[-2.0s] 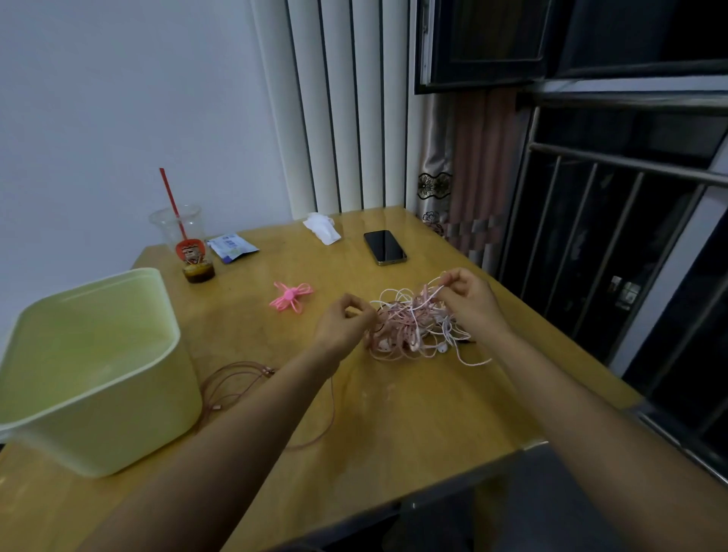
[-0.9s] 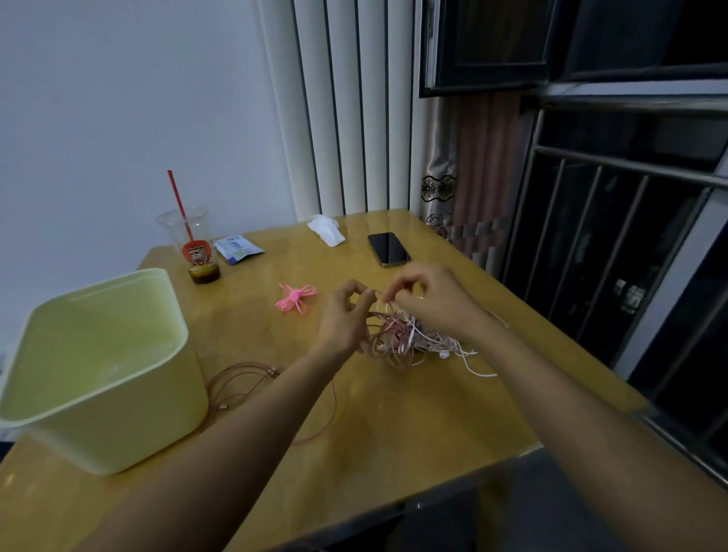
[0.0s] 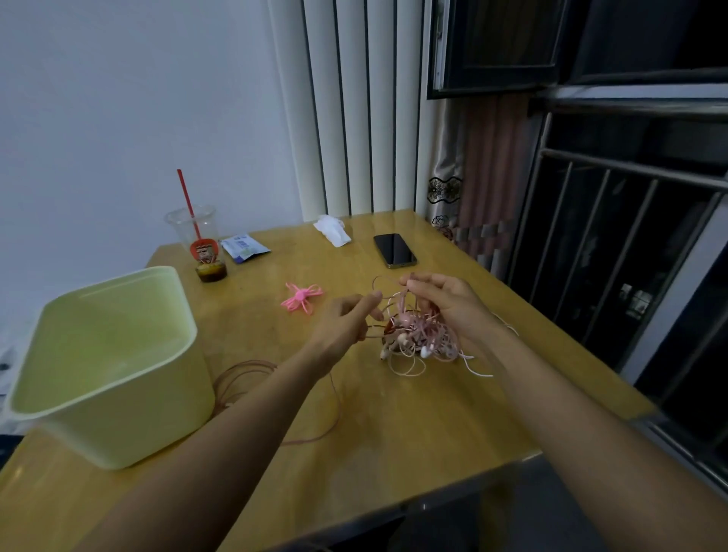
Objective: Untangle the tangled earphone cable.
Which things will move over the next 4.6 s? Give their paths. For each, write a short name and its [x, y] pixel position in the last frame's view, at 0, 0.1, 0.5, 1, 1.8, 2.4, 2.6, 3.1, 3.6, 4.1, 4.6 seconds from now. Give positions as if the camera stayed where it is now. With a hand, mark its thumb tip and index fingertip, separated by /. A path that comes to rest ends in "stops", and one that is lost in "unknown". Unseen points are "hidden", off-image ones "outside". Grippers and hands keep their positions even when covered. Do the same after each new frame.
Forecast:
tangled bundle of earphone cables: [419, 332] [421, 331] [427, 320] [414, 323] [409, 328] [413, 330] [413, 330] [410, 327] [413, 331] [416, 325] [412, 324]
left hand: [376, 289]/[381, 317] [379, 288]/[388, 316] [362, 290]/[368, 300] [383, 301]/[388, 305] [382, 286]/[387, 291] [411, 298]/[403, 308] [408, 296]/[399, 315] [376, 287]/[383, 298] [401, 301]/[396, 304] [377, 287]/[378, 292] [390, 287]/[389, 292]
right hand: [406, 285]/[399, 282] [408, 281]/[401, 280] [458, 275]/[458, 265] [427, 284]/[443, 264] [411, 314]/[411, 305] [425, 284]/[422, 292] [418, 294]/[419, 294] [416, 311]/[412, 301] [416, 313]/[407, 294] [430, 289]/[425, 279] [437, 298]/[417, 294]

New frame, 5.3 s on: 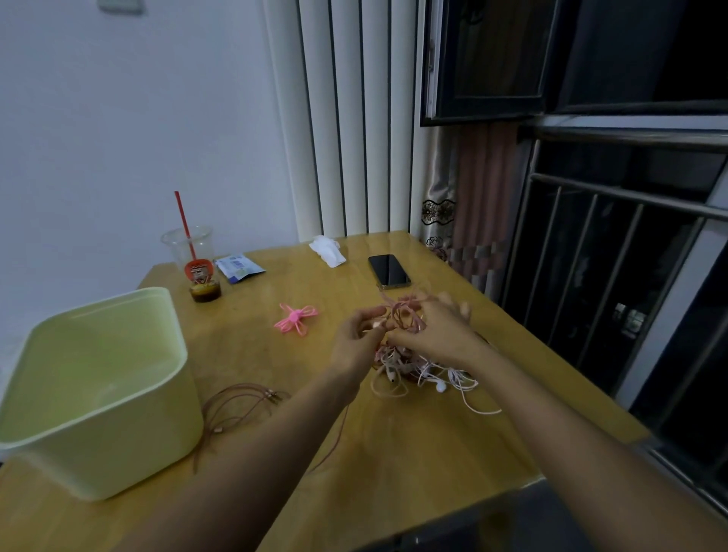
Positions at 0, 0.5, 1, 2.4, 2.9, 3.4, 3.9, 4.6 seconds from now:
tangled bundle of earphone cables: [409, 357] [416, 347] [420, 350] [420, 361] [429, 351] [424, 352] [406, 359] [426, 350]
left hand: [384, 322]/[385, 310] [386, 328]/[377, 308] [391, 317]/[379, 310] [390, 330]/[390, 341] [384, 323]/[384, 335] [367, 307]/[356, 318] [358, 304]/[366, 305] [354, 317]/[358, 319]
right hand: [387, 327]/[399, 313] [431, 293]/[429, 288] [430, 306]/[437, 293] [436, 294]/[431, 301] [487, 261]/[456, 256] [483, 291]/[492, 320] [415, 359]/[421, 356] [450, 304]/[446, 297]

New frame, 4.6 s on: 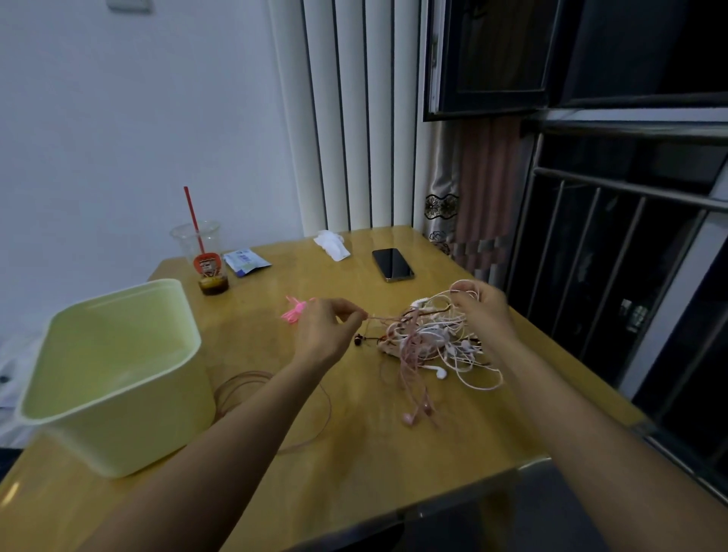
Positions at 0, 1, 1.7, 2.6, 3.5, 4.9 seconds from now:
tangled bundle of earphone cables: [429, 338] [413, 346] [404, 342] [409, 347] [409, 351] [430, 345]
left hand: [359, 307]/[363, 309] [357, 317]/[364, 319] [360, 297]/[373, 307] [373, 294]/[376, 303] [350, 288]/[360, 302] [377, 318]/[371, 304]
right hand: [452, 294]/[448, 287] [402, 328]/[390, 318] [404, 334]/[393, 305] [400, 309]/[399, 326] [416, 292]/[406, 311] [471, 246]/[416, 284]

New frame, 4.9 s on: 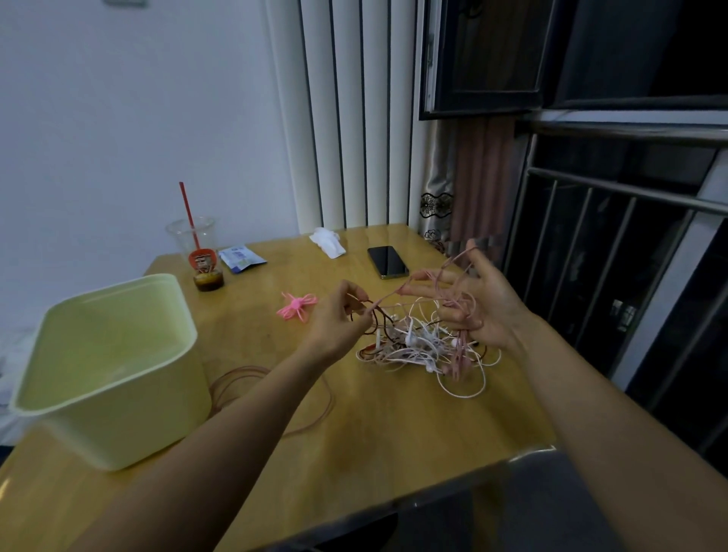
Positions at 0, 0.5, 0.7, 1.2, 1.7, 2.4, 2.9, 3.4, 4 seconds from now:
tangled bundle of earphone cables: [424, 339] [423, 339] [421, 344] [413, 351] [414, 356] [419, 342] [410, 347] [412, 335] [408, 347]
left hand: [372, 313]/[367, 299] [362, 298]/[366, 295] [358, 297]/[362, 291] [361, 300]/[367, 293] [374, 311]/[374, 304] [368, 305]/[368, 309] [364, 310]/[365, 310] [372, 300]/[369, 305] [369, 310]/[370, 309]
right hand: [465, 242]/[411, 279] [438, 281]/[420, 296] [422, 321]/[419, 325] [406, 337]/[408, 349] [385, 309]/[386, 312] [463, 268]/[453, 267] [434, 283]/[438, 291] [444, 239]/[431, 223] [452, 301]/[436, 302]

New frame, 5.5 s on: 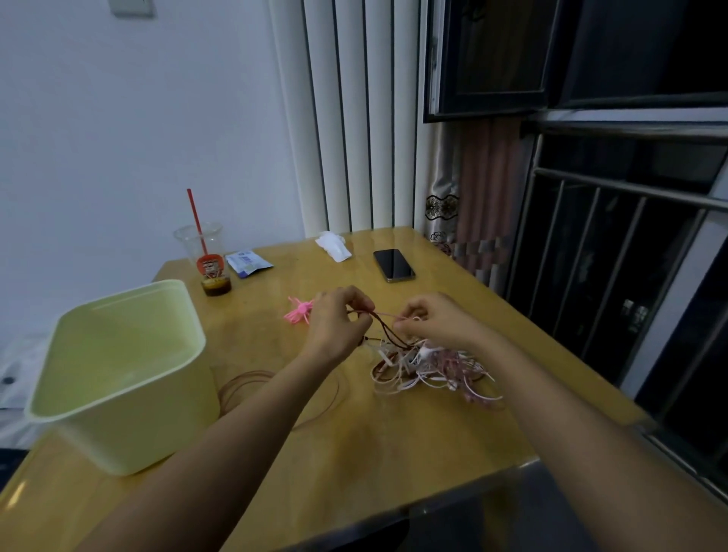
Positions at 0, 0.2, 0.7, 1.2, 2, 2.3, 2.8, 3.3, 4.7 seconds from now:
tangled bundle of earphone cables: [428, 364] [434, 365] [437, 366] [437, 369] [428, 372] [426, 368] [425, 369] [417, 369] [411, 354]
left hand: [369, 312]/[376, 306] [371, 316]/[366, 299] [370, 317]/[370, 314] [388, 330]/[389, 337] [392, 333]/[400, 331] [390, 325]/[399, 321] [413, 329]/[375, 291] [407, 333]/[406, 331] [391, 313]/[395, 313]
right hand: [391, 325]/[392, 325] [401, 335]/[401, 333] [401, 328]/[398, 333] [403, 323]/[399, 332] [394, 335]/[390, 330] [415, 305]/[421, 306] [424, 348]/[426, 329] [406, 336]/[412, 329] [420, 326]/[423, 321]

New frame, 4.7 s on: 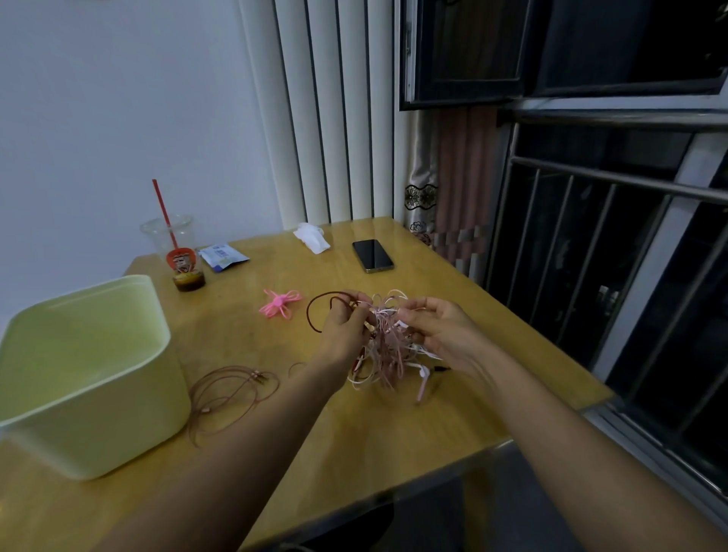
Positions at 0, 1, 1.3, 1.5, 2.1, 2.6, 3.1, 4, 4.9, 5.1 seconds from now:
tangled bundle of earphone cables: [387, 344] [407, 334] [412, 336] [416, 341] [408, 361] [415, 359] [416, 357] [423, 366] [414, 363] [414, 362]
left hand: [366, 303]/[370, 302] [342, 295]/[349, 294] [331, 287]/[343, 288] [348, 286]/[355, 289] [335, 282]/[356, 294] [343, 279]/[360, 294] [339, 283]/[356, 297] [363, 323]/[367, 331] [347, 285]/[352, 301] [333, 291]/[338, 311]
right hand: [395, 315]/[398, 310] [458, 283]/[454, 282] [466, 287]/[463, 285] [476, 249]/[471, 236] [380, 334]/[381, 334] [392, 315]/[394, 320] [390, 272]/[381, 291] [405, 251]/[382, 243] [368, 270]/[369, 283] [390, 249]/[388, 272]

